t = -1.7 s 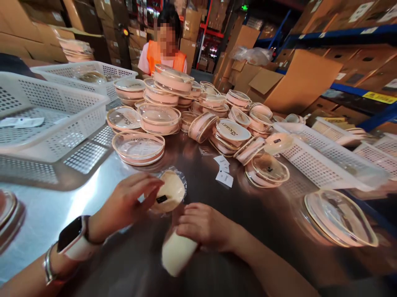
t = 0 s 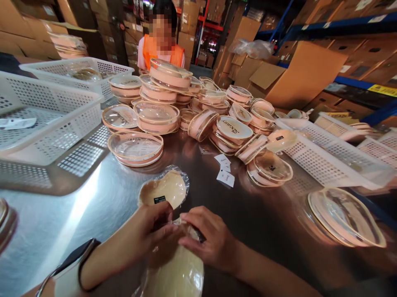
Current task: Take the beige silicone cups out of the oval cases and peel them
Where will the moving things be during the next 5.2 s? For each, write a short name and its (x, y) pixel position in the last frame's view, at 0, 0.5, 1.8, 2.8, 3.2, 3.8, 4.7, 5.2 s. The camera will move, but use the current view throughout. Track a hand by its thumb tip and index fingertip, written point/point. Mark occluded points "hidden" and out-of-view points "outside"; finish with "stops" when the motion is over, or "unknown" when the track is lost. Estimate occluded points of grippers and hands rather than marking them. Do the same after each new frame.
beige silicone cup with black label: (164, 191) (164, 191) (164, 191) (164, 191) (162, 194) (155, 200) (146, 199) (146, 196)
plain beige silicone cup: (176, 264) (182, 236) (201, 250) (199, 259) (200, 264) (198, 270) (193, 266) (198, 273)
left hand: (179, 222)/(167, 229) (175, 246)/(184, 209) (143, 197)/(138, 193) (173, 214)/(178, 213) (177, 216)/(177, 217) (174, 211)/(173, 217) (180, 229)/(188, 228) (181, 227)/(182, 229)
right hand: (182, 238)/(180, 219) (201, 206)/(194, 201) (199, 201)/(192, 200) (186, 214)/(185, 215) (184, 234)/(189, 230) (181, 245)/(177, 229) (186, 220)/(186, 222) (181, 241)/(180, 233)

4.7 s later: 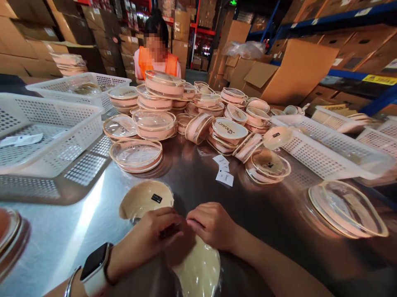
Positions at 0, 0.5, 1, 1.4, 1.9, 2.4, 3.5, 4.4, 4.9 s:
beige silicone cup with black label: (147, 202) (147, 199) (146, 192) (172, 198) (175, 196) (184, 194) (181, 199) (179, 200) (185, 201)
plain beige silicone cup: (195, 264) (199, 269) (195, 264) (193, 257) (191, 264) (198, 271) (193, 266) (204, 267) (194, 271)
left hand: (181, 230)/(188, 228) (182, 227)/(183, 229) (170, 210)/(174, 201) (175, 219)/(179, 220) (184, 214)/(179, 238) (182, 212)/(181, 225) (187, 232)/(185, 234) (179, 232)/(179, 243) (188, 240)/(186, 246)
right hand: (187, 221)/(187, 223) (181, 239)/(181, 233) (183, 228)/(185, 239) (187, 218)/(183, 223) (188, 232)/(180, 235) (182, 249)/(175, 246) (190, 231)/(197, 244) (190, 232)/(197, 244) (184, 243)/(179, 252)

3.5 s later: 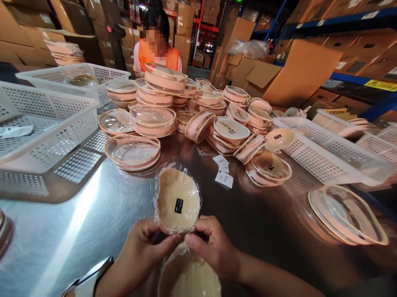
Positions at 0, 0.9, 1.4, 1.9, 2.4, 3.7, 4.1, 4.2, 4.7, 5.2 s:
beige silicone cup with black label: (178, 200) (176, 202) (182, 203) (184, 198) (176, 194) (177, 205) (180, 213) (180, 213) (168, 172) (173, 194)
plain beige silicone cup: (189, 275) (201, 277) (190, 282) (181, 280) (188, 273) (162, 287) (143, 288) (143, 287) (172, 203) (187, 202)
small white paper tag: (224, 179) (224, 179) (224, 179) (224, 179) (224, 179) (229, 172) (178, 212) (176, 212) hidden hidden
left hand: (183, 237)/(181, 239) (175, 237)/(175, 250) (184, 246)/(183, 253) (184, 236)/(182, 232) (177, 215)/(186, 216) (184, 239)/(183, 224) (179, 215)/(184, 207) (179, 216)/(184, 209) (168, 196)/(172, 196) (176, 211)/(177, 178)
right hand: (187, 237)/(194, 250) (187, 239)/(193, 250) (181, 251)/(174, 260) (181, 247)/(184, 257) (182, 229)/(185, 233) (221, 180)/(216, 180) (187, 219)/(183, 218) (187, 221)/(181, 218) (183, 229)/(188, 206) (206, 199)/(181, 194)

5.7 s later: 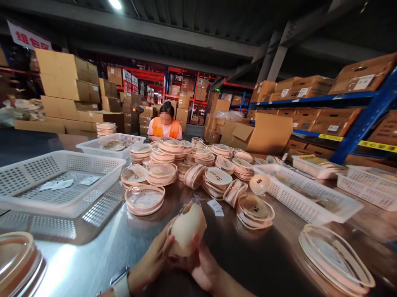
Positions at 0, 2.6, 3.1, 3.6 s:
clear oval case with pink rim: (145, 199) (175, 235) (183, 222) (186, 224)
left hand: (174, 233)/(180, 217) (164, 266)/(176, 222) (170, 258)/(165, 203) (176, 254)/(166, 211)

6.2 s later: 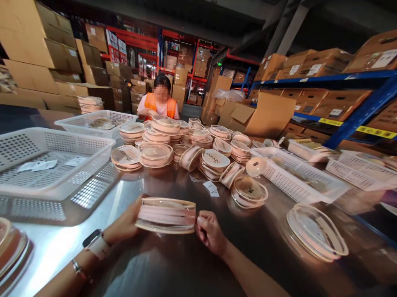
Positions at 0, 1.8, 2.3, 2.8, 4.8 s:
clear oval case with pink rim: (166, 215) (183, 231) (172, 201) (176, 207) (173, 228)
left hand: (155, 219)/(158, 205) (168, 215)/(177, 200) (165, 205)/(162, 195) (161, 221)/(166, 196) (154, 200)/(165, 197)
right hand: (196, 215)/(200, 230) (215, 192)/(208, 186) (179, 219)/(170, 232) (199, 197)/(204, 209) (192, 215)/(172, 214)

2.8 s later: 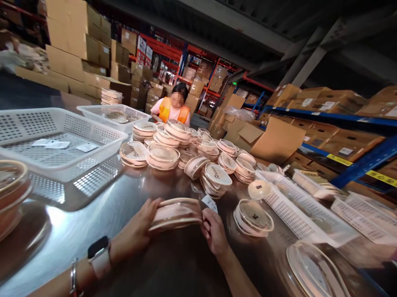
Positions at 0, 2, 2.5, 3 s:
clear oval case with pink rim: (176, 214) (171, 237) (174, 234) (135, 199)
left hand: (157, 226)/(166, 201) (157, 202)/(166, 202) (161, 204)/(168, 202) (128, 179)/(128, 177)
right hand: (200, 210)/(203, 223) (193, 227)/(170, 221) (182, 232)/(178, 219) (195, 221)/(191, 214)

